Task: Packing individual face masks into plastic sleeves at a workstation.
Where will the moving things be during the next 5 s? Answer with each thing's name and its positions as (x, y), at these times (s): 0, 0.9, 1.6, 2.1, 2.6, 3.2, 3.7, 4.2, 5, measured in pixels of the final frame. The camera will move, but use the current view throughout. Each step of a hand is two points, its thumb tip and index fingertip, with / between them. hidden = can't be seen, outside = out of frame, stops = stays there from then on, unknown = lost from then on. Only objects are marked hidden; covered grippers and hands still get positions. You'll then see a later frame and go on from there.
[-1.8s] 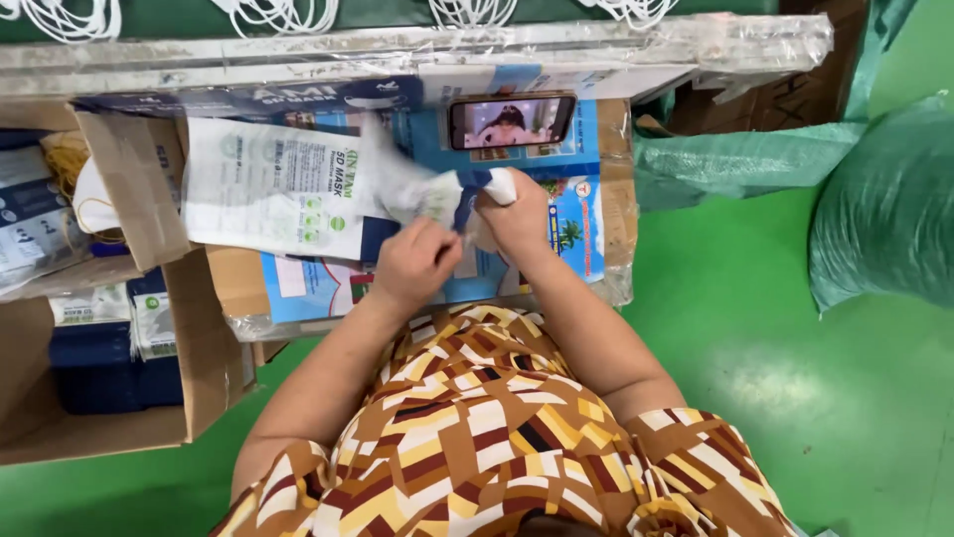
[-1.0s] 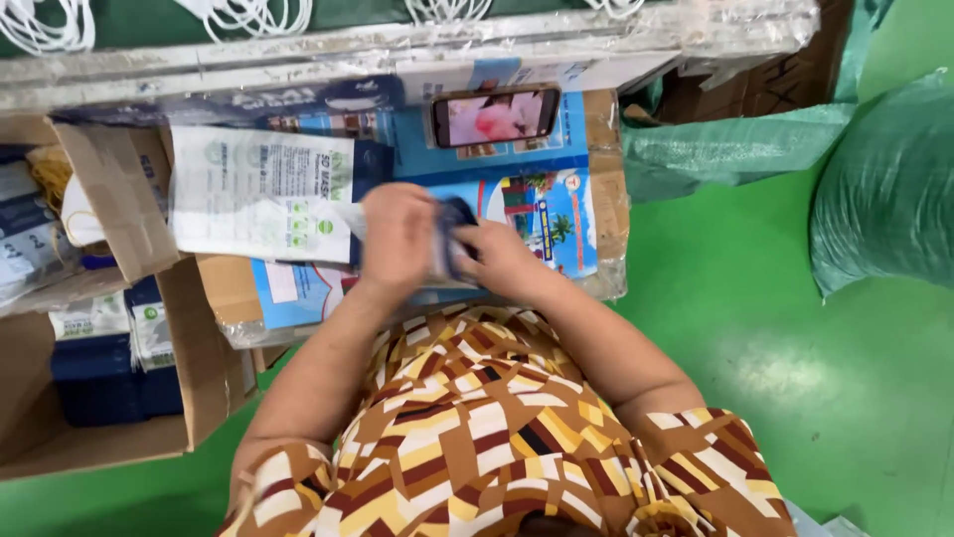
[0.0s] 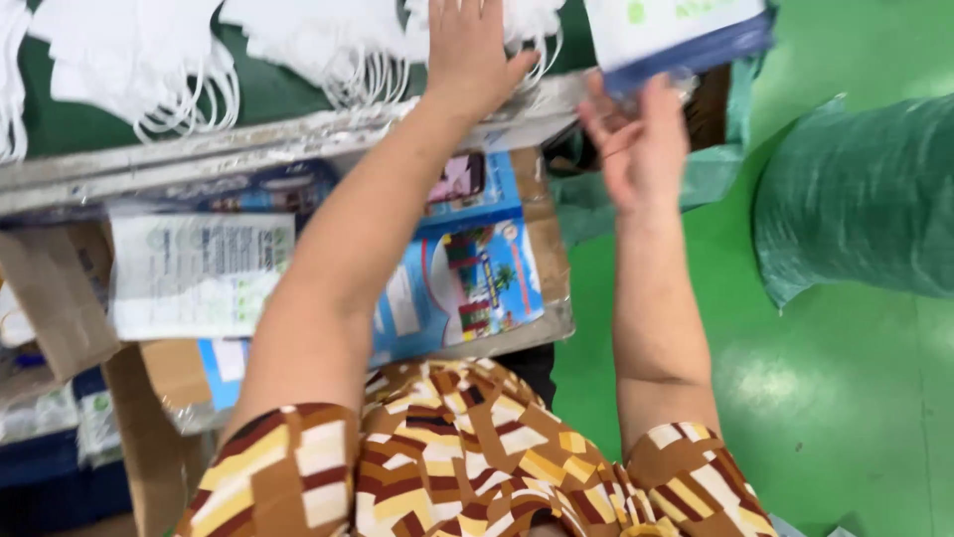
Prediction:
stack of white masks: (507, 27) (412, 276) (466, 280) (394, 302) (407, 270) hidden hidden hidden hidden
stack of white masks: (325, 36) (325, 36) (325, 36) (325, 36) (325, 36) (325, 36) (422, 28) (502, 21) (449, 252)
white and navy plastic sleeve: (206, 274) (206, 274) (222, 281) (211, 282) (281, 303) (382, 329) (405, 327) (636, 9) hidden
left hand: (539, 47)/outside (398, 312)/(387, 239) (316, 285)/(302, 260) (308, 269)/(300, 270) (376, 301)/(368, 300) (374, 283)/(366, 281) (405, 297)/(399, 288) (520, 58)/outside (365, 269)/(335, 207)
right hand: (654, 87)/(646, 61) (420, 301)/(428, 245) (460, 270)/(457, 264) (413, 319)/(398, 300) (401, 300)/(400, 287) (409, 328)/(398, 309) (425, 302)/(427, 297) (586, 148)/(567, 129) (471, 265)/(468, 236)

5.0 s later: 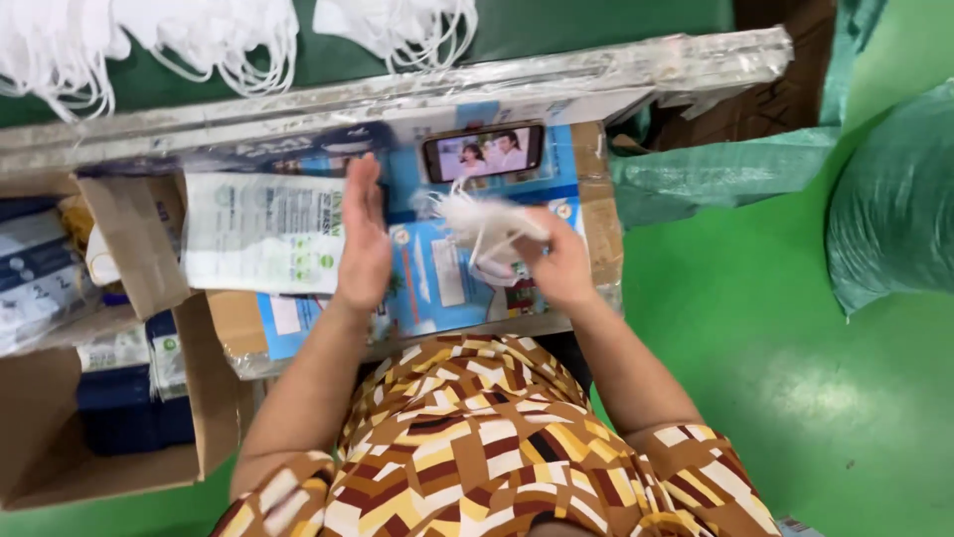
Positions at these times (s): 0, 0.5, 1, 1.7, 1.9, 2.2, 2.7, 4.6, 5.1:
stack of white masks: (489, 224) (453, 246) (479, 281) (440, 271) (413, 275) (443, 240) hidden hidden hidden
stack of white masks: (395, 25) (395, 25) (395, 25) (395, 25) (395, 25) (395, 25) (395, 25) hidden (438, 252)
white and navy plastic sleeve: (271, 231) (271, 231) (236, 238) (240, 238) (312, 242) (338, 252) (405, 303) hidden hidden
left hand: (408, 228)/(383, 163) (446, 284)/(434, 202) (370, 245)/(366, 219) (346, 227)/(338, 226) (396, 265)/(390, 261) (418, 257)/(407, 259) (419, 263)/(413, 261) unknown
right hand: (511, 236)/(511, 206) (464, 268)/(463, 224) (512, 291)/(493, 272) (457, 282)/(440, 252) (432, 274)/(433, 247) (438, 263)/(437, 249) (448, 299)/(439, 286) (602, 182)/(589, 164) (468, 266)/(468, 237)

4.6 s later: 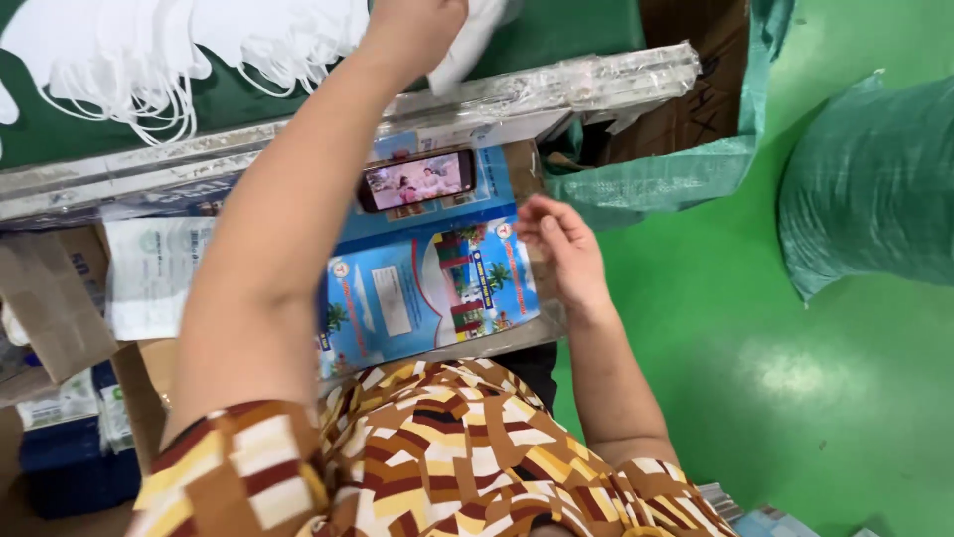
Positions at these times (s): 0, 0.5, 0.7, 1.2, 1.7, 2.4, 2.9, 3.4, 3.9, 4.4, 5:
stack of white masks: hidden (396, 294) (402, 304) (403, 287) (418, 308) (414, 294) (413, 272) hidden hidden hidden hidden
stack of white masks: (283, 36) (283, 36) (283, 36) (283, 36) (283, 36) (283, 36) (283, 36) (283, 36) (283, 36) (490, 30) (484, 148)
white and navy plastic sleeve: (164, 276) (164, 276) (164, 276) (164, 276) (164, 276) (199, 298) (292, 322) (350, 363) (382, 351) (648, 68) hidden
right hand: (545, 213)/(532, 196) (423, 307)/(420, 279) (406, 321)/(398, 285) (409, 336)/(398, 274) (410, 320)/(400, 293) (442, 316)/(408, 300) (395, 291)/(399, 275) (409, 323)/(401, 311) (429, 298)/(425, 289) (652, 116)/(633, 92) (520, 211)/(533, 160)

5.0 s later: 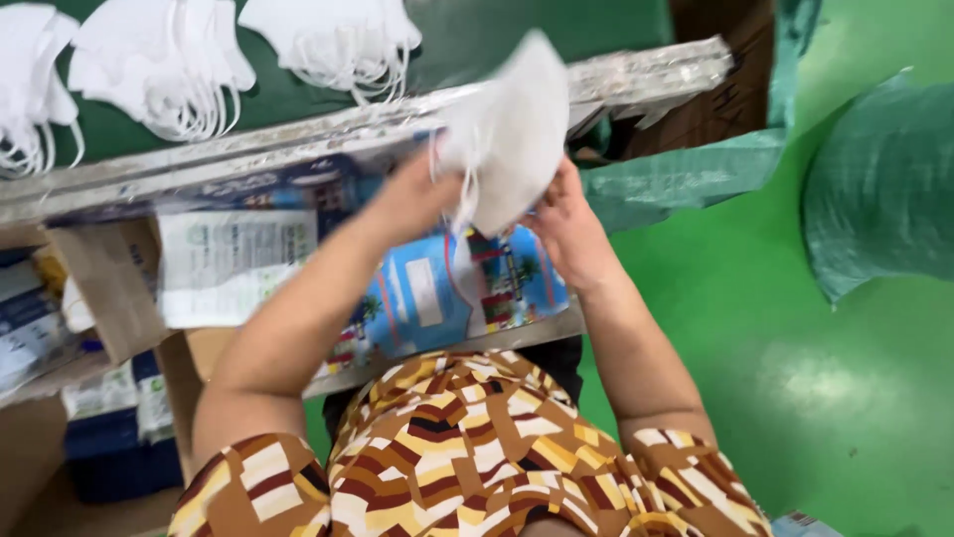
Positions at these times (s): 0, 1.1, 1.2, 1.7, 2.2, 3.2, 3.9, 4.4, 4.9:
stack of white masks: (507, 137) (351, 288) (352, 294) (375, 290) (418, 291) (509, 314) (448, 257) (411, 287) hidden
white and navy plastic sleeve: (238, 265) (238, 265) (238, 265) (238, 265) (238, 265) (244, 276) (349, 271) (379, 330) (399, 338)
left hand: (461, 178)/(464, 132) (349, 316)/(349, 284) (349, 322)/(349, 291) (376, 308)/(377, 284) (346, 330)/(336, 267) (329, 286)/(315, 258) (391, 303)/(380, 302) (377, 283)/(369, 282) (407, 302)/(399, 293)
right hand: (539, 203)/(553, 153) (468, 247)/(470, 221) (452, 250)/(457, 220) (428, 299)/(425, 244) (449, 295)/(443, 280) (457, 285)/(453, 270) (428, 273)/(436, 253) (426, 312)/(413, 297) (435, 303)/(432, 267)

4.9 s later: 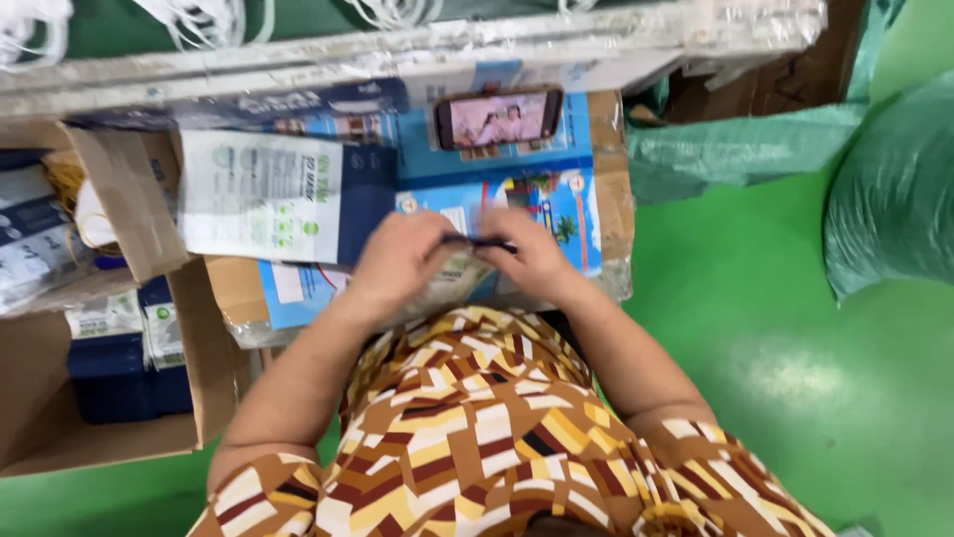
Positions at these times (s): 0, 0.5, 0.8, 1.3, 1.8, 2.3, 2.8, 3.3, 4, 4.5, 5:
stack of white masks: (574, 4) (574, 4) outside (525, 168) (470, 219) (538, 222) (427, 251) (450, 234) hidden hidden hidden
stack of white masks: (395, 12) (395, 12) (395, 12) (395, 12) (395, 12) (395, 12) (395, 12) (395, 12) (395, 12) (395, 12) (426, 134)
white and navy plastic sleeve: (447, 276) (695, 53) hidden hidden hidden hidden hidden hidden hidden hidden hidden
white and navy plastic sleeve: (283, 198) (283, 198) (283, 198) (283, 198) (283, 198) (276, 191) (363, 191) (403, 260) (432, 267) (552, 106) hidden
left hand: (455, 242)/(448, 232) (500, 31)/outside outside (481, 196)/(487, 142) (457, 247)/(465, 182) (352, 211)/(341, 186) (399, 229)/(392, 234) (413, 224)/(401, 200) (429, 226)/(422, 220) (422, 101)/(399, 59) unknown
right hand: (481, 248)/(482, 209) (697, 117)/(680, 98) (602, 163)/(585, 150) (545, 193)/(546, 159) (459, 251)/(463, 206) (517, 215)/(510, 194) (449, 252)/(450, 226) (449, 270)/(441, 255) (460, 250)/(459, 221) (582, 162)/(569, 160) (563, 179)/(556, 156)

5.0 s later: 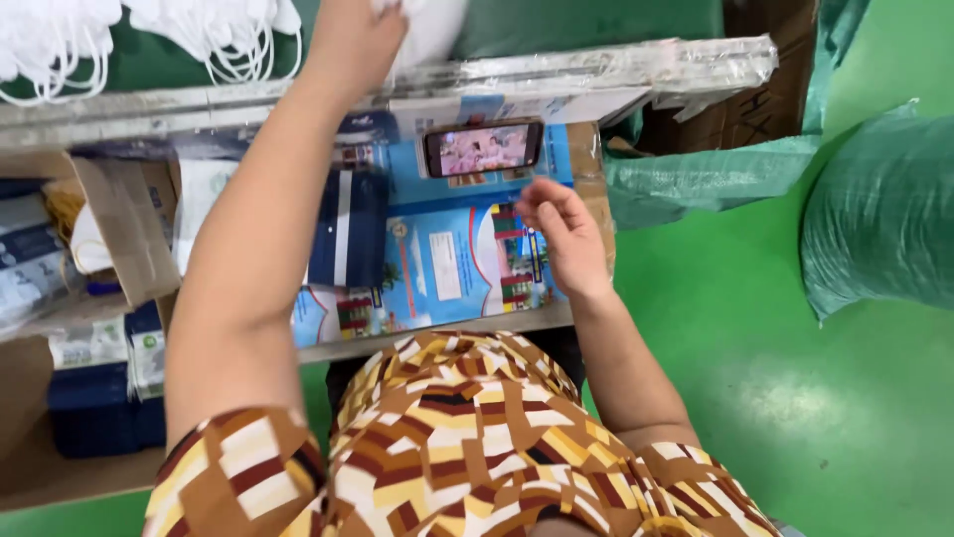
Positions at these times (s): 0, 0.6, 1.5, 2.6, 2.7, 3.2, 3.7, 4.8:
stack of white masks: (425, 153) (442, 247) (496, 265) (452, 241) (432, 245) hidden hidden hidden
white and navy plastic sleeve: (209, 212) (209, 212) (231, 231) (315, 266) (311, 275) (377, 329) (386, 315) hidden
right hand: (545, 203)/(538, 181) (440, 286)/(453, 217) (488, 252)/(483, 235) (440, 250)/(449, 233) (434, 275)/(428, 251) (437, 303)/(426, 295) (443, 272)/(441, 257) (521, 218)/(520, 190)

